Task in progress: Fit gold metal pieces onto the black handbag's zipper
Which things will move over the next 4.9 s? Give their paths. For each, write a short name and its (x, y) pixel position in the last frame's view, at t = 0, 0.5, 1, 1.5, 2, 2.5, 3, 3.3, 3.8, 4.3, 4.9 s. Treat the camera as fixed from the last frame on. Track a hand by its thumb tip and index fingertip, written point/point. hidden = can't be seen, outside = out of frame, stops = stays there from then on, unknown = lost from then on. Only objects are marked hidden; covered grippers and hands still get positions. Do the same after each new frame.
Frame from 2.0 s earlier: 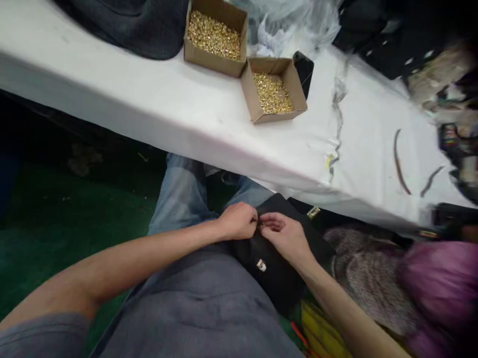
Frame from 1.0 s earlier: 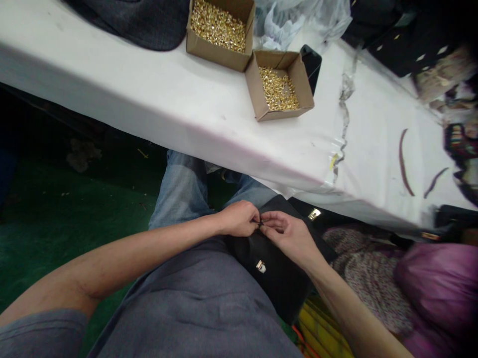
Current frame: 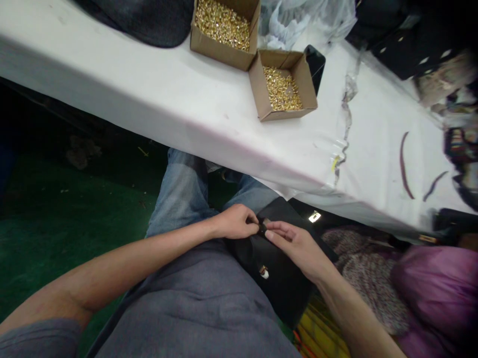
left hand: (257, 229)/(261, 231) (257, 234)/(255, 243) (257, 230)/(259, 238) (258, 229)/(262, 232) (259, 229)/(264, 233) (258, 231)/(265, 233) (262, 236)/(262, 237) (260, 231)/(262, 234) (260, 231)/(266, 226) (259, 233)/(264, 232) (266, 244)/(271, 243)
right hand: (266, 233)/(264, 230) (264, 237)/(261, 247) (264, 237)/(264, 248) (265, 238)/(262, 240) (268, 237)/(268, 244) (266, 237)/(265, 242) (266, 234)/(261, 233) (266, 237)/(264, 241) (268, 236)/(262, 239) (267, 239)/(262, 240) (275, 248)/(270, 247)

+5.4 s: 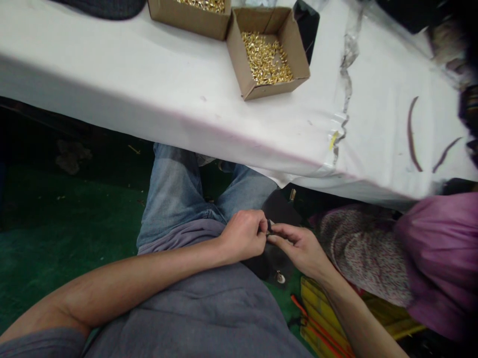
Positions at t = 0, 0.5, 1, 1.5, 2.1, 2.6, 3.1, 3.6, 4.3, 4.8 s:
black handbag: (274, 250) (269, 248) (270, 250) (266, 249) (266, 250) (267, 250) (268, 251) (271, 252) (270, 232) (275, 234)
left hand: (260, 233)/(265, 234) (259, 229)/(261, 225) (260, 232)/(263, 230) (261, 233)/(263, 229) (262, 235)/(263, 229) (258, 232)/(259, 228) (265, 234)/(261, 230) (269, 233)/(271, 222) (262, 194)/(267, 190) (266, 196)/(265, 193)
right hand: (269, 237)/(265, 233) (268, 233)/(262, 229) (266, 236)/(263, 232) (264, 234)/(260, 234) (265, 231)/(259, 230) (266, 234)/(265, 223) (268, 232)/(266, 221) (277, 238)/(271, 216) (268, 194)/(278, 193) (274, 196)/(284, 197)

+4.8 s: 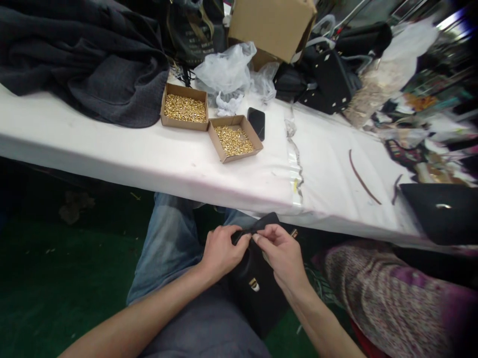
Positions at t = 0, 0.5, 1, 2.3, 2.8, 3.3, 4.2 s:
black handbag: (260, 273) (263, 284) (264, 288) (271, 307) (220, 287) (226, 273) (228, 289)
left hand: (247, 236)/(248, 233) (246, 237)/(249, 241) (242, 235)/(248, 235) (227, 198)/(218, 206) (235, 288)/(229, 277) (235, 280)/(229, 278) (256, 266)/(248, 262)
right hand: (253, 235)/(263, 235) (261, 244)/(246, 237) (255, 243)/(242, 235) (269, 234)/(272, 238) (249, 277)/(249, 282) (252, 265)/(251, 271) (261, 258)/(259, 251)

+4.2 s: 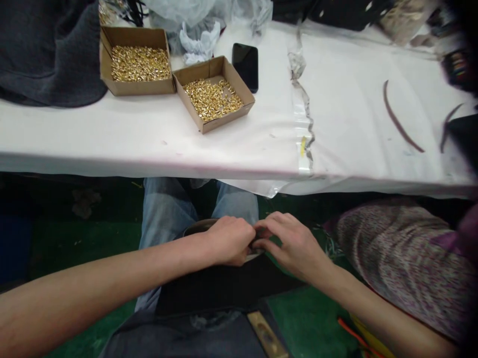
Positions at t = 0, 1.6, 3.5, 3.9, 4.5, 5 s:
black handbag: (224, 273) (206, 286) hidden hidden (198, 237) (197, 239)
small gold metal piece: hidden hidden (139, 39) (181, 47) (287, 125) (289, 124)
left hand: (254, 248)/(246, 243) (232, 257)/(229, 260) unknown
right hand: (260, 239)/(258, 232) (245, 249)/(243, 251) (146, 42)/(139, 45) (179, 48)/(183, 49) (298, 127)/(286, 129) (296, 122)/(290, 126)

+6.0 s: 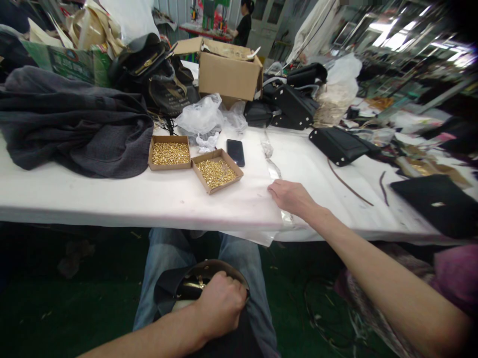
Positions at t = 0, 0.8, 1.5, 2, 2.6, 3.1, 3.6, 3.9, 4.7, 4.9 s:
black handbag: (203, 303) (207, 334) (208, 337) (208, 335) (212, 330) (213, 333) (211, 336) (211, 335) (210, 336) (211, 339)
small gold metal piece: (268, 189) (259, 238) hidden hidden hidden hidden hidden hidden hidden hidden
right hand: (273, 190)/(272, 193) (266, 235)/(262, 236) (249, 283)/(250, 286) (248, 285)/(250, 288) (250, 285)/(251, 290) (251, 287)/(251, 292) (250, 286)/(249, 289) (250, 286)/(251, 290) (251, 286)/(250, 291) (252, 290)/(252, 294)

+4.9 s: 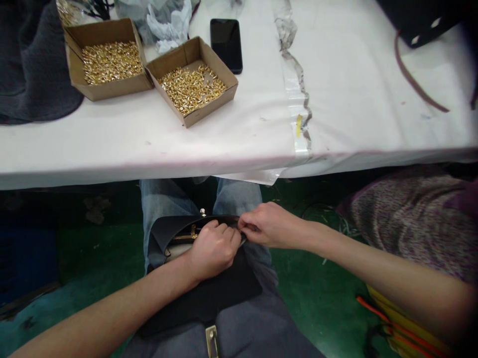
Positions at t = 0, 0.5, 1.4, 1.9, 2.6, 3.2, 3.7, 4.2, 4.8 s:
black handbag: (203, 272) (203, 274) (202, 277) (200, 280) (201, 273) (192, 271) (202, 264) (230, 250) (234, 257)
left hand: (238, 239)/(234, 242) (237, 238)/(234, 241) (237, 242)/(235, 244) (233, 240)/(231, 243) (209, 252)/(223, 241) (146, 245)/(153, 228) (156, 259)/(171, 240) (194, 248)/(198, 230) (190, 231)/(197, 221)
right hand: (248, 230)/(247, 233) (246, 230)/(245, 234) (246, 235)/(245, 246) (244, 244)/(240, 244) (241, 242)/(244, 244) (237, 242)/(240, 246) (253, 238)/(256, 245) (258, 239)/(259, 237) (231, 224)/(222, 225)

